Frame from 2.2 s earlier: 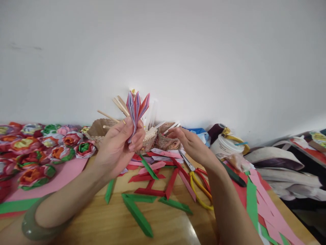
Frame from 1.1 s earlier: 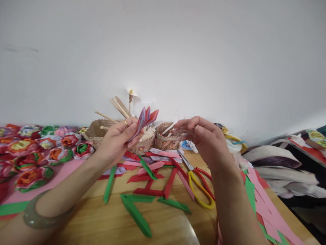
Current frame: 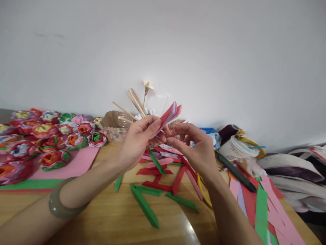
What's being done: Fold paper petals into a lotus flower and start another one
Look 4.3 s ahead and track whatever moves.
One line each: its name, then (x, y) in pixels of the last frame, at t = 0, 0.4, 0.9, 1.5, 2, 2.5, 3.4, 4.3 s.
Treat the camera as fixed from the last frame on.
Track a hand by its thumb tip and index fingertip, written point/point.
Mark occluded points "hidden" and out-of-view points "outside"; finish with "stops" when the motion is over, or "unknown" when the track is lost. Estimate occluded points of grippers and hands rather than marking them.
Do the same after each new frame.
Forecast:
bundle of folded red, pink and purple paper petals: (165, 120) (152, 109) (146, 104) (131, 89) (138, 95) (133, 90) (158, 104) (183, 132)
thin wire: hidden hidden hidden hidden hidden hidden (224, 125) (198, 128)
left hand: (164, 120)/(166, 128) (151, 110)/(155, 117) (141, 106)/(146, 108) (130, 97)/(137, 97) (136, 100)/(143, 101) (129, 97)/(137, 96) (153, 106)/(152, 119) (181, 131)/(192, 133)
right hand: (168, 137)/(170, 132) (173, 141)/(174, 141) (190, 137)/(189, 140) (205, 137)/(205, 132) (200, 142)/(196, 145) (188, 157)/(181, 147) (216, 130)/(208, 132) (201, 127)/(195, 136)

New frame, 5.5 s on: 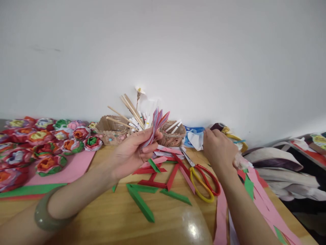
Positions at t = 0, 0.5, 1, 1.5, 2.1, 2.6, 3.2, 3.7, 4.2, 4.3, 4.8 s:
bundle of folded red, pink and purple paper petals: (154, 129) (117, 114) (141, 134) (136, 132) (135, 130) (143, 138) (145, 138) (141, 135) stops
left hand: (154, 130)/(159, 134) (128, 122)/(122, 122) (142, 135)/(146, 141) (137, 131)/(139, 139) (135, 128)/(138, 135) (142, 136)/(144, 147) (144, 143)/(140, 156) (143, 138)/(140, 144) (139, 142)/(143, 141) (138, 139)/(141, 139) (138, 141)/(139, 141)
right hand: (208, 135)/(207, 136) (208, 147)/(208, 146) (173, 128)/(166, 124) (158, 141)/(155, 145) (173, 123)/(171, 116) (140, 138)/(136, 134) (145, 134)/(143, 138) (158, 127)/(153, 120) (134, 145)/(136, 150) (137, 142)/(139, 148) (134, 140)/(138, 148)

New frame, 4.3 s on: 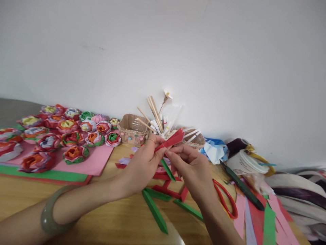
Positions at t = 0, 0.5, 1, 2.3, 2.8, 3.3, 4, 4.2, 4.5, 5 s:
bundle of folded red, pink and purple paper petals: (169, 143) (171, 145) (171, 146) (178, 164) (169, 153) (166, 145) (169, 155) (174, 168) (169, 158) (159, 135)
thin wire: hidden hidden hidden (174, 153) (167, 151) (160, 149) hidden hidden hidden (157, 140)
left hand: (166, 147)/(167, 146) (166, 149)/(166, 149) (166, 149)/(168, 151) (174, 155)/(166, 163) (168, 147)/(163, 154) (164, 141)/(160, 149) (167, 147)/(160, 153) (170, 159)/(162, 161) (162, 150)/(160, 158) (157, 132)/(155, 139)
right hand: (166, 150)/(166, 157) (166, 149)/(165, 156) (169, 149)/(164, 159) (174, 151)/(175, 155) (177, 142)/(182, 149) (167, 159)/(161, 156) (169, 162)/(161, 166) (173, 160)/(169, 168) (176, 145)/(173, 152) (162, 143)/(156, 145)

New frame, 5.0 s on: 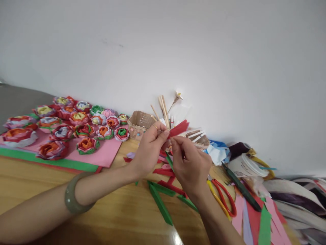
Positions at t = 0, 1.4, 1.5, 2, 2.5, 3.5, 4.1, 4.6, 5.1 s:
bundle of folded red, pink and purple paper petals: (173, 133) (183, 146) (183, 146) (178, 143) (174, 146) (174, 150) (173, 151) (176, 151) (176, 143)
thin wire: (170, 137) hidden hidden hidden (178, 147) (177, 149) (176, 149) (180, 150) (179, 148)
left hand: (171, 130)/(169, 136) (179, 142)/(184, 153) (180, 140)/(186, 153) (181, 137)/(179, 142) (179, 145)/(178, 146) (178, 150)/(177, 151) (178, 150)/(176, 150) (181, 150)/(177, 149) (175, 141)/(180, 151)
right hand: (175, 140)/(169, 142) (180, 149)/(180, 150) (182, 148)/(180, 149) (179, 147)/(179, 154) (179, 151)/(180, 155) (188, 154)/(180, 153) (181, 156)/(178, 153) (187, 150)/(182, 153) (180, 143)/(181, 153)

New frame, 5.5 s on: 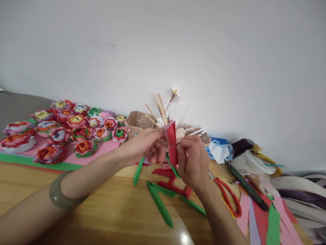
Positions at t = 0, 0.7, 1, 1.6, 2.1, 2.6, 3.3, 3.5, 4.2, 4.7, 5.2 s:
bundle of folded red, pink and purple paper petals: (172, 145) (172, 145) (174, 147) (177, 139) (175, 140) (170, 137) (174, 138) (175, 138) (174, 144) stops
thin wire: (174, 145) hidden hidden hidden (177, 143) (176, 141) (174, 138) (175, 138) hidden hidden hidden
left hand: (171, 129)/(169, 150) (172, 141)/(176, 136) (177, 137)/(172, 151) (176, 144)/(175, 133) (175, 143)/(173, 136) (173, 136)/(171, 135) (174, 138)/(169, 131) (171, 139)/(169, 121) (170, 142)/(178, 140) (172, 141)/(179, 134) (174, 143)/(178, 142)
right hand: (180, 146)/(177, 150) (181, 140)/(180, 147) (183, 147)/(178, 150) (181, 142)/(178, 146) (180, 144)/(178, 148) (183, 138)/(185, 132) (176, 143)/(178, 136) (176, 144)/(181, 139) (177, 147)/(175, 144) stops

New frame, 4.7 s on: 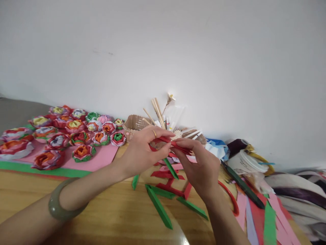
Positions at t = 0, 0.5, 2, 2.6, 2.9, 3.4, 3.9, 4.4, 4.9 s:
bundle of folded red, pink and purple paper petals: (172, 145) (171, 145) (163, 160) (163, 161) (167, 154) (167, 152) (166, 146) (166, 143) (163, 140)
left hand: (169, 144)/(175, 137) (170, 145)/(174, 144) (164, 153)/(167, 158) (173, 154)/(169, 153) (168, 148)/(170, 147) (165, 156)/(174, 149) (163, 148)/(166, 140) (164, 154)/(166, 141) (165, 155)/(167, 145)
right hand: (175, 146)/(174, 145) (173, 148)/(174, 145) (165, 164)/(168, 159) (166, 168)/(174, 158) (167, 157)/(173, 154) (169, 155)/(175, 152) (171, 147)/(175, 130) (162, 162)/(176, 123) (170, 154)/(165, 129)

